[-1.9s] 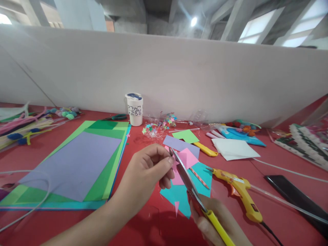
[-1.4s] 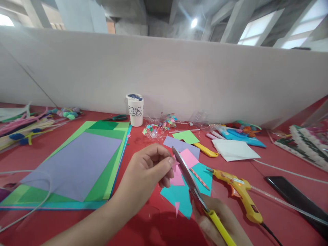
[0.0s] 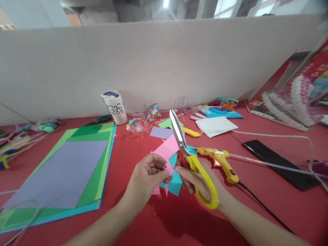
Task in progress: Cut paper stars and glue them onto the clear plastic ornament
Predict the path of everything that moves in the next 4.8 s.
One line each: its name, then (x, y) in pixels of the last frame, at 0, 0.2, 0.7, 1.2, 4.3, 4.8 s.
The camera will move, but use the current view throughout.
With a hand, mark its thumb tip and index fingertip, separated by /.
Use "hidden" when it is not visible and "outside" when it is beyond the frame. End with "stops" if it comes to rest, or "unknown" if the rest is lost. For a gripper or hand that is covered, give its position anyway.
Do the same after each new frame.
small pink paper star: (170, 169) (171, 170) (171, 173) (174, 173) (141, 146) (140, 145)
left hand: (173, 171)/(165, 166) (172, 172)/(166, 166) (174, 170)/(168, 172) (167, 175)/(175, 176) (143, 149)/(139, 155) (142, 150)/(139, 155)
right hand: (175, 167)/(181, 173) (173, 174)/(178, 177) (172, 171)/(179, 179) (175, 168)/(191, 189) unknown

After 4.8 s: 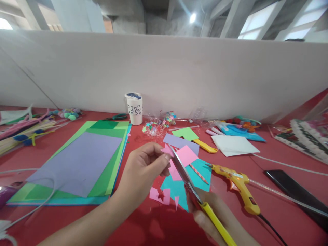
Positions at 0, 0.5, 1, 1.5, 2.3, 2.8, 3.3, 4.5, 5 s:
yellow-handled scissors: hidden (195, 194) (195, 195) (203, 191) (214, 185) (195, 192) (196, 190) (203, 184) (198, 193)
small pink paper star: (168, 151) (168, 152) (168, 151) (168, 152) (192, 189) (168, 152) (168, 153) (175, 160) (166, 152)
left hand: (169, 156)/(165, 160) (169, 155)/(165, 161) (170, 156)/(165, 161) (170, 155)/(165, 161) (193, 189)/(190, 195) (168, 152)/(164, 157) (169, 155)/(167, 159) (174, 162)/(171, 168) (164, 151)/(162, 158)

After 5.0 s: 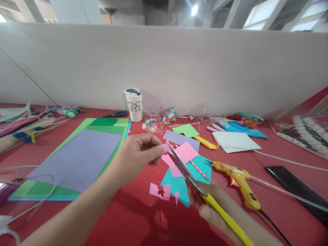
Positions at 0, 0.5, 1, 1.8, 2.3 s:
yellow-handled scissors: (198, 189) (199, 185) (200, 180) (218, 177) (197, 191)
small pink paper star: (166, 148) (165, 148) (170, 155) (189, 174) (166, 148)
left hand: (164, 147)/(162, 154) (162, 148)/(159, 155) (168, 155)/(165, 161) (185, 178)/(182, 182) (163, 150)/(160, 155)

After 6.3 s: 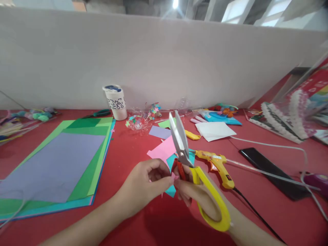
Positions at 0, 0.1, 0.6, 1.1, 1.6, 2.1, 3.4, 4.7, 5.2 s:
small pink paper star: (174, 178) (172, 179) (172, 176) (170, 171) (173, 176) (174, 180) (165, 169) (141, 145) (140, 146)
left hand: (175, 179)/(169, 182) (174, 177)/(168, 182) (173, 174)/(167, 180) (170, 169)/(165, 177) (174, 169)/(169, 175) (173, 183)/(171, 186) (167, 172)/(163, 176) (140, 147)/(137, 154) (139, 148)/(134, 157)
right hand: (171, 178)/(179, 184) (168, 180)/(175, 184) (170, 179)/(175, 183) (176, 173)/(178, 177) (179, 176)/(178, 179) (176, 177)/(178, 181) (176, 174)/(181, 182) unknown

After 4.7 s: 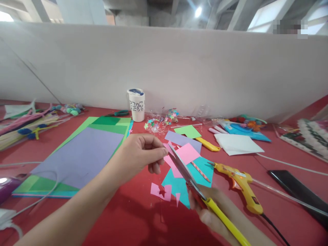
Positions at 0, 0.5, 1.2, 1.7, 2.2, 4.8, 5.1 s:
yellow-handled scissors: hidden hidden (208, 183) (222, 174) (229, 181) (201, 184) (214, 167)
small pink paper star: (168, 148) (161, 151) (176, 159) (209, 186) (214, 192) (171, 145) (157, 151)
left hand: (166, 150)/(164, 157) (165, 152)/(160, 160) (176, 162)/(173, 165) (190, 187)/(193, 198) (198, 189)/(197, 193) (169, 145)/(165, 150) (149, 151)/(146, 158)

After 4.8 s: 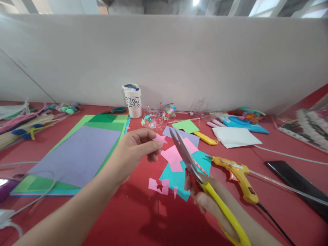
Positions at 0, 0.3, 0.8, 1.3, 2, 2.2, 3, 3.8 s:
yellow-handled scissors: (197, 178) (210, 161) (205, 161) (205, 161) (201, 157) (200, 158) (193, 156) (213, 157)
small pink paper star: (160, 140) (150, 146) (149, 155) (151, 152) stops
pink paper sheet: (177, 152) (177, 152) (177, 152) (177, 152) (177, 152) (177, 152) (180, 161) (193, 161)
left hand: (164, 141)/(160, 146) (145, 148)/(142, 155) (148, 153)/(146, 148) (138, 156)/(148, 157) (145, 152)/(150, 149) (160, 156)/(164, 152) (173, 171)/(167, 172) (189, 172)/(182, 172)
right hand: (192, 191)/(188, 194) (202, 163)/(210, 189) (197, 163)/(196, 175) (195, 164)/(202, 178) (191, 162)/(200, 168) (190, 163)/(202, 169) (191, 163)/(200, 168) (200, 170)/(202, 176)

